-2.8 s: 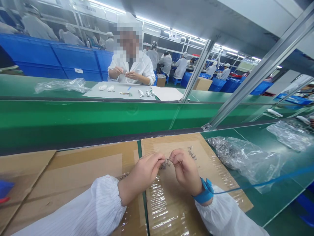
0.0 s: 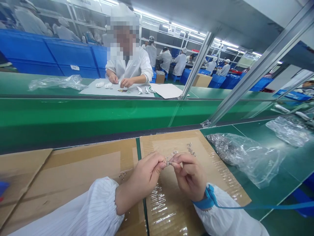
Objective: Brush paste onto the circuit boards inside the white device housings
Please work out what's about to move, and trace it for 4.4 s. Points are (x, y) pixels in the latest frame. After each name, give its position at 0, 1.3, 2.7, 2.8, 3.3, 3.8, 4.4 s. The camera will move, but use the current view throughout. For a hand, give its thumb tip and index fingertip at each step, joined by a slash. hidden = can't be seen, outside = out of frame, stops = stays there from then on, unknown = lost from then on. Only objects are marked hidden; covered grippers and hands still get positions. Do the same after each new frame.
bunch of small metal clips: (168, 162) (166, 159) (165, 161) (165, 161) stops
left hand: (163, 162)/(163, 170) (161, 162)/(166, 162) (160, 163)/(160, 172) (160, 167)/(159, 176) (158, 155)/(156, 165) (158, 156)/(156, 165) (161, 152)/(158, 165)
right hand: (176, 164)/(181, 176) (171, 157)/(182, 163) (171, 161)/(170, 164) (170, 162)/(169, 163) (164, 170)/(168, 163) (167, 161)/(166, 162) (171, 162)/(166, 164)

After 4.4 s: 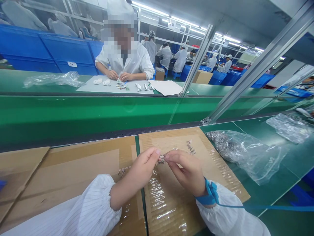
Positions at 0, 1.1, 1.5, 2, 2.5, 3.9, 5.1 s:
bunch of small metal clips: (161, 159) (164, 160) (162, 159) (160, 162) (161, 161) (165, 169) (165, 169)
left hand: (159, 150)/(156, 163) (157, 158)/(156, 169) (160, 149)/(155, 161) (132, 147)/(125, 149) (153, 155)/(154, 160) (154, 154)/(152, 157) outside
right hand: (170, 160)/(165, 162) (167, 162)/(169, 165) (166, 159)/(167, 161) (163, 160)/(164, 161) (170, 151)/(164, 152) (168, 153)/(165, 154) outside/(5, 165)

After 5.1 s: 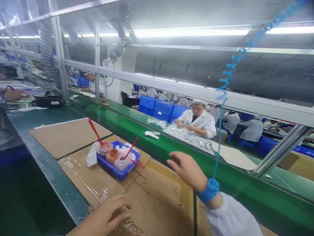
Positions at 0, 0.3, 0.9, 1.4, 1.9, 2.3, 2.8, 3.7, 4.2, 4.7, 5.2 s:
thin red paste brush: (132, 148) (130, 148) (135, 161) (129, 192) (132, 193) (131, 194) (131, 192) (139, 187) (285, 201) outside outside
white device housing with circuit board: (152, 134) (152, 134) (152, 134) (152, 134) (152, 134) (152, 134) (152, 134) (152, 134) (152, 134) (194, 151) (190, 155)
left hand: (128, 212)/(132, 210) (116, 201)/(116, 208) (115, 205)/(117, 207) (115, 205)/(117, 206) (115, 205)/(117, 206) (115, 205)/(116, 206) (115, 206)/(117, 206) (120, 196)/(125, 195) (193, 171)/(194, 170) (201, 147)/(198, 145) (198, 153)/(193, 148)
right hand: (168, 161)/(167, 157) (126, 149)/(127, 146) (136, 163)/(132, 165) (130, 209)/(121, 201) (137, 221)/(129, 209) (131, 226)/(127, 222) (135, 224)/(127, 209) (138, 206)/(133, 200) (294, 202)/(294, 205) outside outside

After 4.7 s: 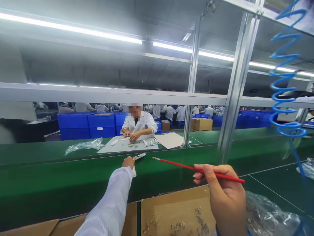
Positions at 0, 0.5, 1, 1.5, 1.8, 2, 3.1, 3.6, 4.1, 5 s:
thin red paste brush: (199, 170) (196, 176) (199, 211) (196, 214) (194, 215) (194, 217) outside (191, 226) (197, 220) (179, 219)
white device housing with circuit board: (136, 161) (122, 175) (110, 198) (109, 195) (107, 195) (107, 200) (106, 202) (99, 182) (91, 182) (61, 205)
left hand: (139, 153)/(137, 152) (129, 167)/(125, 163) (129, 187)/(125, 180) (126, 184)/(121, 179) (127, 184)/(121, 178) (125, 182)/(118, 176) (125, 181)/(118, 176) (105, 172)/(99, 174) (104, 173)/(100, 170) (118, 176)/(116, 171)
right hand: (205, 167)/(204, 173) (201, 173)/(201, 176) (202, 208)/(205, 211) (196, 213)/(196, 216) (199, 215)/(199, 220) (213, 224)/outside outside unknown

